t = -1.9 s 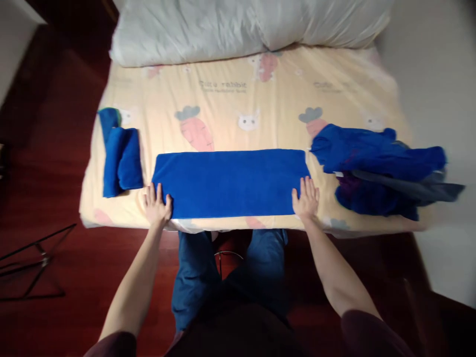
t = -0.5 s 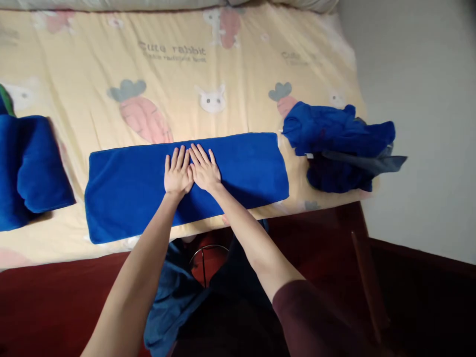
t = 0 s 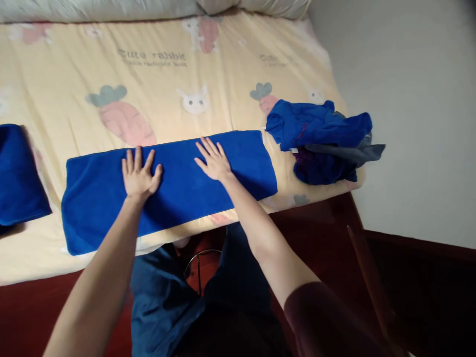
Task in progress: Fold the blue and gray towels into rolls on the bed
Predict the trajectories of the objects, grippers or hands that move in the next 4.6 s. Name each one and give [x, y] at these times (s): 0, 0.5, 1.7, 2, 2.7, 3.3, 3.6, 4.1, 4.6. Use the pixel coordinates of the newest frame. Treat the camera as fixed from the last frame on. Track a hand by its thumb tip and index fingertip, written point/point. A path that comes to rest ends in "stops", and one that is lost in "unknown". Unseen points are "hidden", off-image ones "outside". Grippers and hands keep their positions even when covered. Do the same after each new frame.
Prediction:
left hand: [162, 166]/[153, 151] [101, 161]/[86, 149] [88, 195]/[76, 178] [96, 218]/[84, 199] [120, 264]/[98, 246] [203, 257]/[203, 245] [200, 231]/[200, 226] [198, 222]/[197, 216] [196, 223]/[197, 219]
right hand: [197, 159]/[196, 143] [232, 141]/[230, 125] [279, 128]/[286, 119] [252, 163]/[257, 146] [252, 223]/[255, 203] [237, 264]/[231, 258] [237, 254]/[230, 249] [174, 148]/[176, 144] [169, 137]/[169, 134]

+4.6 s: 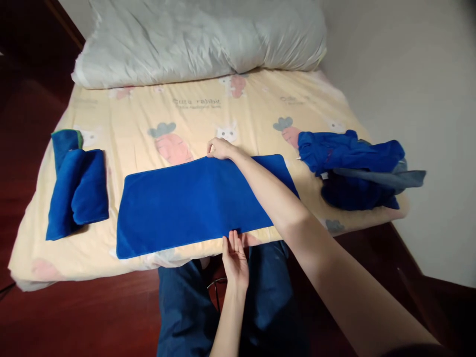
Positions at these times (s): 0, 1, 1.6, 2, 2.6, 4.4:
blue towel: [212, 201] hidden hidden outside [209, 184] [216, 208]

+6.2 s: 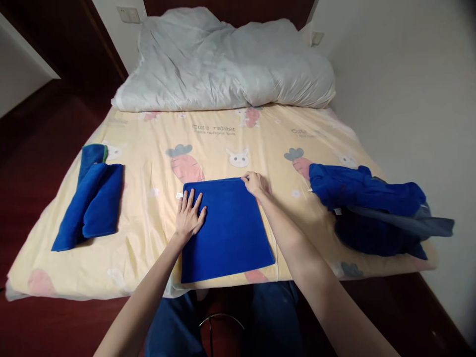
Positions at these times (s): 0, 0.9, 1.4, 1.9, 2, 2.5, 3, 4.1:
left hand: [206, 208]/[202, 192] [214, 212]/[211, 195] [222, 255]/[223, 233] [191, 283]/[202, 267] [191, 280]/[201, 265] [179, 280]/[189, 269] [180, 278]/[187, 270] [180, 264]/[181, 266]
right hand: [243, 177]/[243, 178] [230, 206]/[229, 190] [249, 234]/[247, 217] [273, 265]/[260, 253] [272, 264]/[258, 252] [270, 267]/[260, 258] [270, 270]/[264, 264] [265, 258]/[265, 257]

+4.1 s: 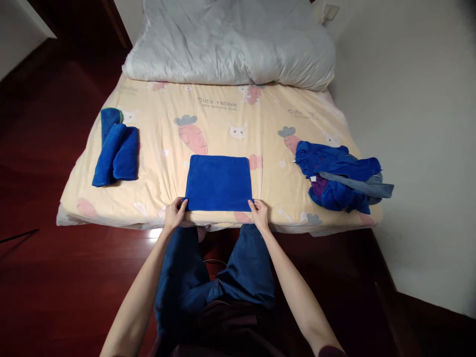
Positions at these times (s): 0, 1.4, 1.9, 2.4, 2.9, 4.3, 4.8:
left hand: [187, 200]/[187, 204] [193, 211]/[197, 200] [183, 206]/[194, 195] [187, 198]/[187, 194] [185, 198]/[183, 199] [184, 199]/[179, 199] [193, 207]/[198, 194]
right hand: [249, 200]/[250, 203] [251, 208]/[251, 200] [251, 207]/[240, 196] [250, 200]/[249, 198] [250, 196]/[251, 199] [258, 203]/[261, 201] [248, 207]/[243, 195]

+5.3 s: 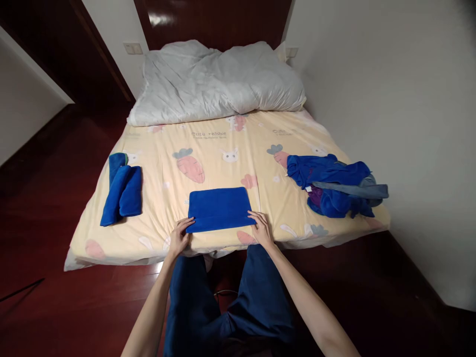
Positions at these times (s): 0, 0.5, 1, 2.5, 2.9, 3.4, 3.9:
right hand: [255, 224]/[246, 217] [254, 217]/[254, 214] [253, 217]/[256, 215] [252, 218]/[257, 218] [252, 223]/[244, 216] [254, 223]/[247, 213] [252, 217]/[252, 217]

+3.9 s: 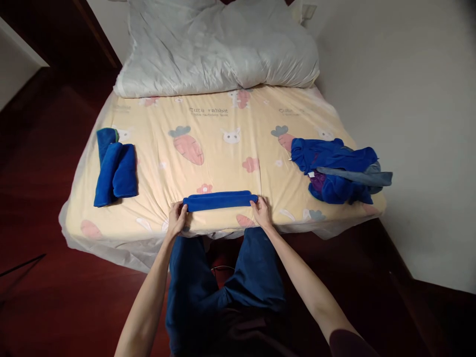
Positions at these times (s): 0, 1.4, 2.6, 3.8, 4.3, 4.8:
blue towel: [220, 200] [220, 203] [217, 196] [120, 182] [122, 178] [123, 175]
left hand: [186, 205]/[186, 202] [211, 215]/[212, 200] [211, 192]/[206, 188] [113, 185]/[111, 179] [117, 179]/[113, 174] [120, 173]/[117, 163]
right hand: [252, 201]/[252, 201] [228, 211]/[224, 198] [236, 209]/[233, 194] [126, 204]/[137, 196] [127, 203]/[140, 195] [126, 201]/[138, 189]

